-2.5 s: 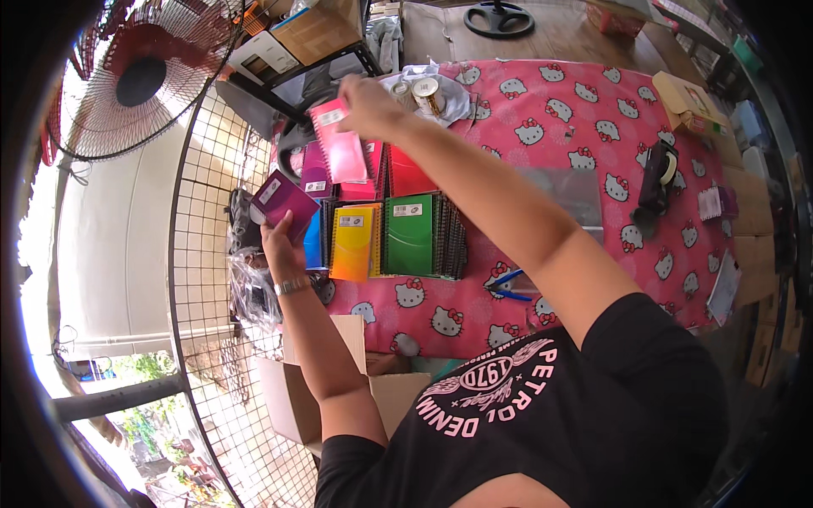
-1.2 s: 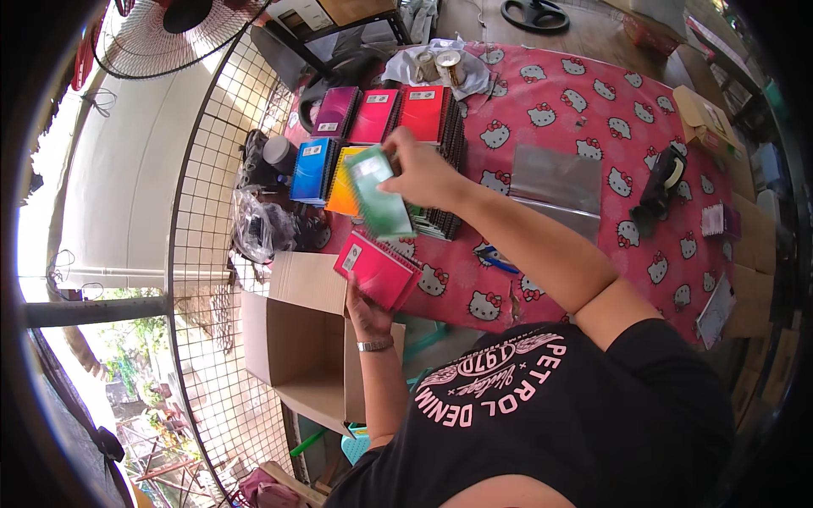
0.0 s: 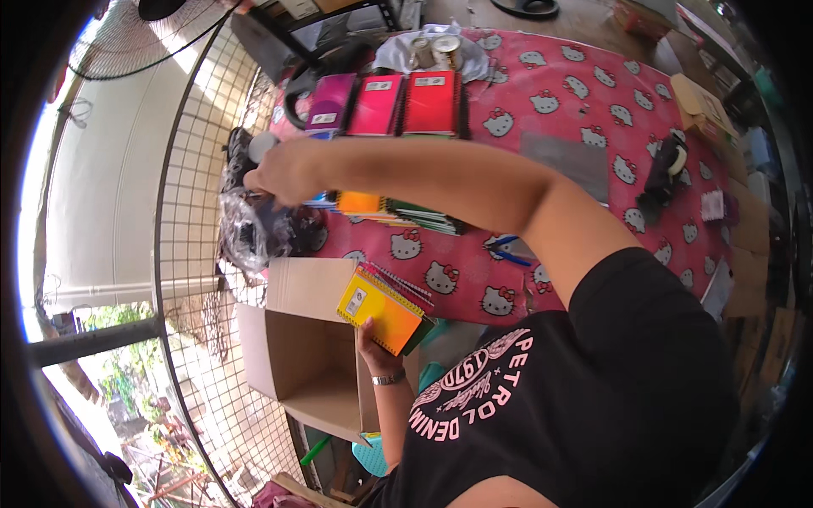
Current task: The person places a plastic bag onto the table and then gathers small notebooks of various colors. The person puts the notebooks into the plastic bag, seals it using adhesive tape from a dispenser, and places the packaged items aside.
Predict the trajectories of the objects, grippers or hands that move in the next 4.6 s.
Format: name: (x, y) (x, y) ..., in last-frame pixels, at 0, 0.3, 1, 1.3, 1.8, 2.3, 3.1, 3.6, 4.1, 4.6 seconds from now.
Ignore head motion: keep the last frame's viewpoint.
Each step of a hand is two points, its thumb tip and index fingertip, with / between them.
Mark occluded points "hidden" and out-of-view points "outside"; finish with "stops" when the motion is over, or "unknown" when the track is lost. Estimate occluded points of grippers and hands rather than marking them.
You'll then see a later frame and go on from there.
stack of small colorful spiral notebooks: (384, 309) (472, 288) (569, 245) (568, 248) (571, 197) (562, 190) (569, 192) stops
clear plastic bag: (568, 175) (568, 175) (568, 175) (568, 175) (568, 175) (568, 175) (570, 197) (582, 196) (576, 189) (576, 189)
left hand: (362, 320)/(370, 298) (435, 286)/(453, 271) (567, 268)/(564, 224) (560, 267)/(558, 230) (559, 186)/(545, 168) (549, 182)/(543, 181) (511, 240)/(511, 229) (537, 200)/(540, 187) (569, 242)/(573, 210) (563, 211)/(567, 190)
right hand: (287, 204)/(279, 190) (480, 271)/(493, 231) (565, 260)/(589, 223) (574, 275)/(601, 218) (591, 191)/(586, 204) (582, 195)/(593, 204) (554, 223)/(553, 220) (594, 206)/(595, 191) (587, 161)/(589, 154) (574, 171)/(574, 166)

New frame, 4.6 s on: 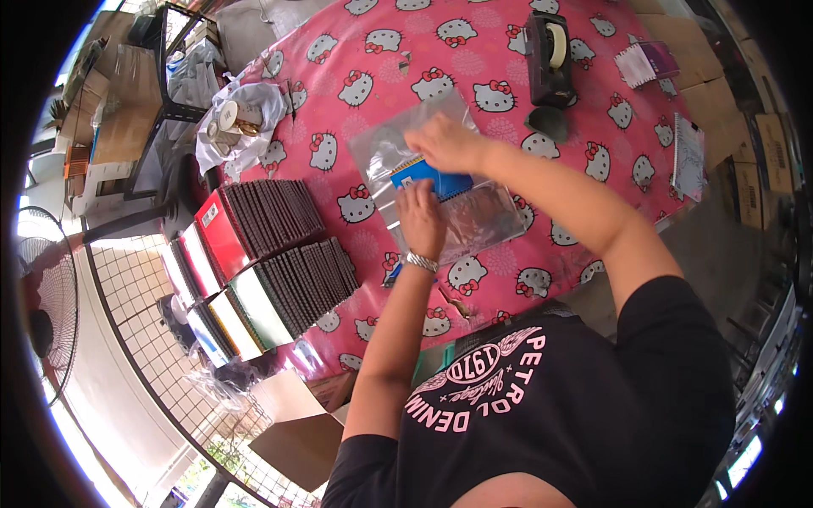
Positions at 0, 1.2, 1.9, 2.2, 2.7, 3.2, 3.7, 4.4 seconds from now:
clear plastic bag: (432, 175) (451, 171) (448, 173) (450, 175) (452, 176) (439, 175) (439, 178) (430, 183)
left hand: (438, 200)/(427, 178) (432, 177)/(431, 177) (421, 174)/(424, 170) (423, 179)/(423, 177) (431, 186)/(428, 173) (428, 201)/(425, 176) stops
right hand: (420, 153)/(416, 148) (418, 231)/(418, 188) (432, 224)/(438, 186) (419, 239)/(426, 190) (555, 82)/(556, 88) (535, 109)/(536, 113) (552, 120)/(552, 130) (457, 93)/(460, 100)

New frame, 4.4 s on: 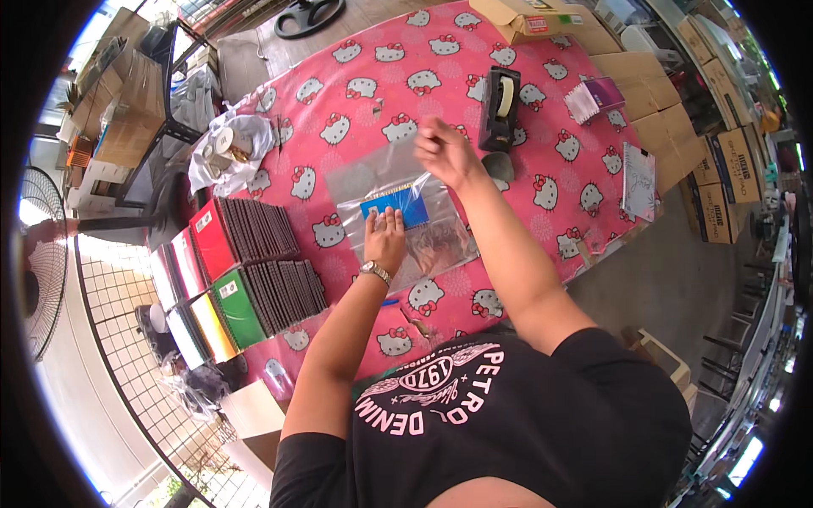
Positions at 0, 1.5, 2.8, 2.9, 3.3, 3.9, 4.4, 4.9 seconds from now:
stack of small colorful spiral notebooks: (396, 208) (428, 233) (423, 223) (421, 221) (422, 226) (427, 229) (422, 234) (405, 239)
clear plastic bag: (399, 210) (432, 234) (426, 227) (424, 225) (426, 225) (430, 228) (424, 233) (402, 241)
left hand: (395, 230)/(395, 211) (381, 199)/(403, 224) (412, 249)/(415, 237) (413, 246)/(410, 237) (418, 243)/(408, 225) (415, 233)/(418, 219) (412, 231)/(409, 211) (405, 263)/(398, 242)
right hand: (425, 131)/(427, 137) (477, 217)/(454, 218) (432, 247)/(434, 237) (430, 237)/(437, 233) (511, 119)/(515, 125) (480, 153)/(480, 155) (428, 226)/(440, 208) (449, 249)/(430, 205)

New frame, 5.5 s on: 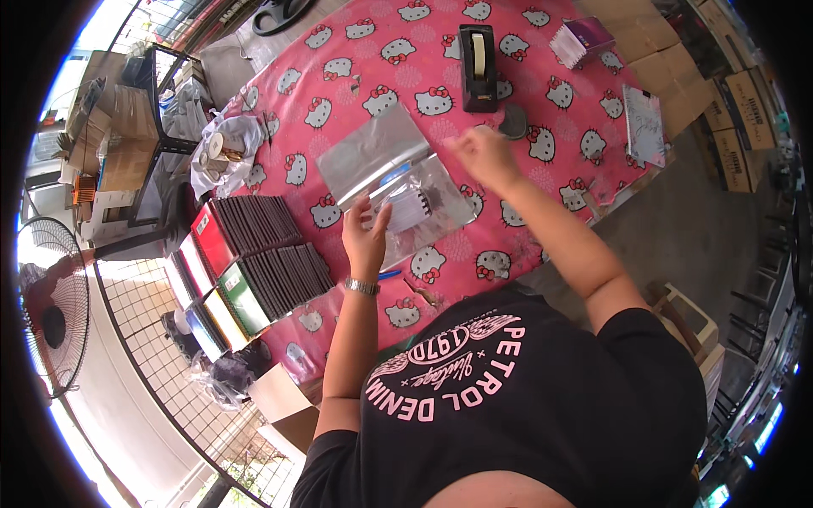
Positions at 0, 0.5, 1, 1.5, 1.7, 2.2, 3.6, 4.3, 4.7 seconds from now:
stack of small colorful spiral notebooks: (403, 206) (399, 203) (395, 205) (402, 207) (403, 206) (398, 205) (399, 206) (389, 183) (594, 17)
clear plastic bag: (403, 206) (399, 206) (395, 209) (399, 207) (403, 206) (398, 207) (399, 206) (389, 183) (594, 17)
left hand: (388, 213)/(370, 200) (368, 234)/(377, 222) (411, 243)/(405, 235) (388, 212)/(388, 195) (388, 208)/(391, 197) (393, 230)/(394, 219) (395, 216)/(387, 199) (388, 212)/(378, 190) (383, 237)/(381, 226)
right hand: (456, 151)/(467, 145) (433, 212)/(422, 203) (411, 202)/(403, 178) (408, 203)/(401, 191) (410, 205)/(403, 197) (414, 226)/(415, 217) (383, 182)/(388, 174) (418, 198)/(413, 157) (607, 11)/(614, 34)

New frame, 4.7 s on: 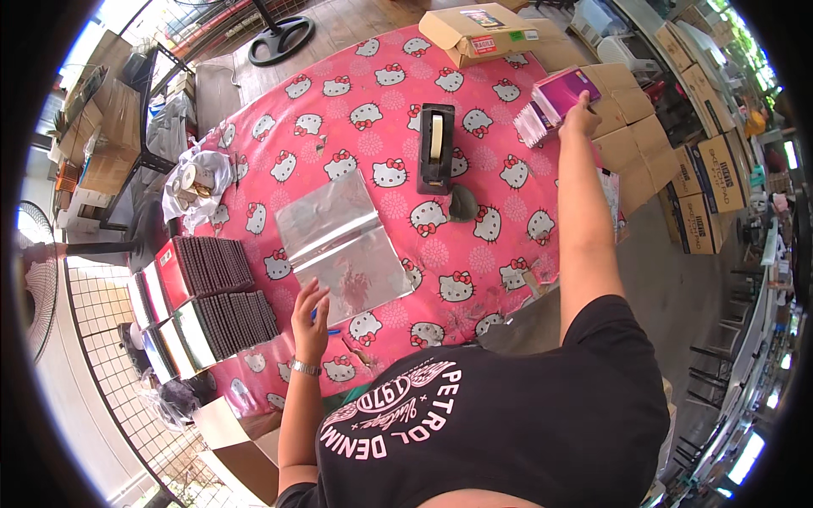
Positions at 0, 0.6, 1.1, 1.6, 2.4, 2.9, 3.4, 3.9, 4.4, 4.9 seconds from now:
stack of small colorful spiral notebooks: (565, 95) (545, 108) (537, 117) stops
stack of small colorful spiral notebooks: hidden hidden (148, 286) (143, 284) (192, 371) (246, 390) (241, 396) (232, 408) (274, 399) (354, 286)
clear plastic bag: (565, 95) (545, 108) (537, 117) stops
left hand: (326, 299)/(325, 289) (273, 326)/(276, 318) (132, 300)/(131, 300) (157, 286)/(140, 281) (195, 390)/(179, 374) (237, 403)/(232, 390) (228, 408)/(229, 393) (216, 428)/(219, 403) (249, 416)/(266, 387) (364, 308)/(333, 275)
right hand: (580, 89)/(584, 112) (574, 92)/(587, 109) (159, 262)/(163, 247) (150, 266)/(149, 243) (138, 315)/(126, 281) (207, 319)/(203, 288) (181, 338)/(171, 301) (176, 385)/(156, 353) (259, 387)/(237, 350) (368, 305)/(360, 261)

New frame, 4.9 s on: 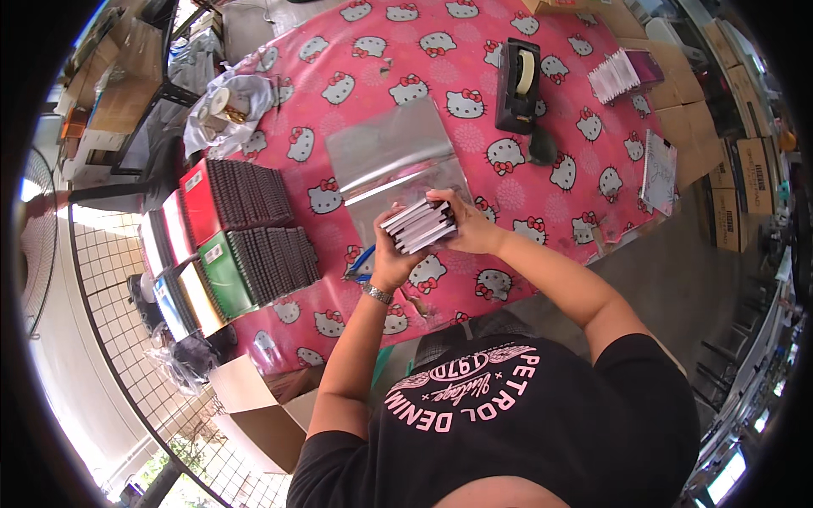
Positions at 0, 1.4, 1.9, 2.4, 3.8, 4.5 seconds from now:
stack of small colorful spiral notebooks: (419, 225) (425, 231) (406, 191) (397, 176) stops
left hand: (430, 250)/(396, 210) (440, 250)/(408, 217) (391, 205)/(380, 174) (379, 172)/(373, 175) (358, 264)/(356, 254) (361, 222)/(359, 215)
right hand: (435, 248)/(432, 195) (446, 247)/(434, 195) (429, 191)/(430, 173) (419, 170)/(434, 166) (391, 259)/(394, 252) (425, 207)/(415, 187)

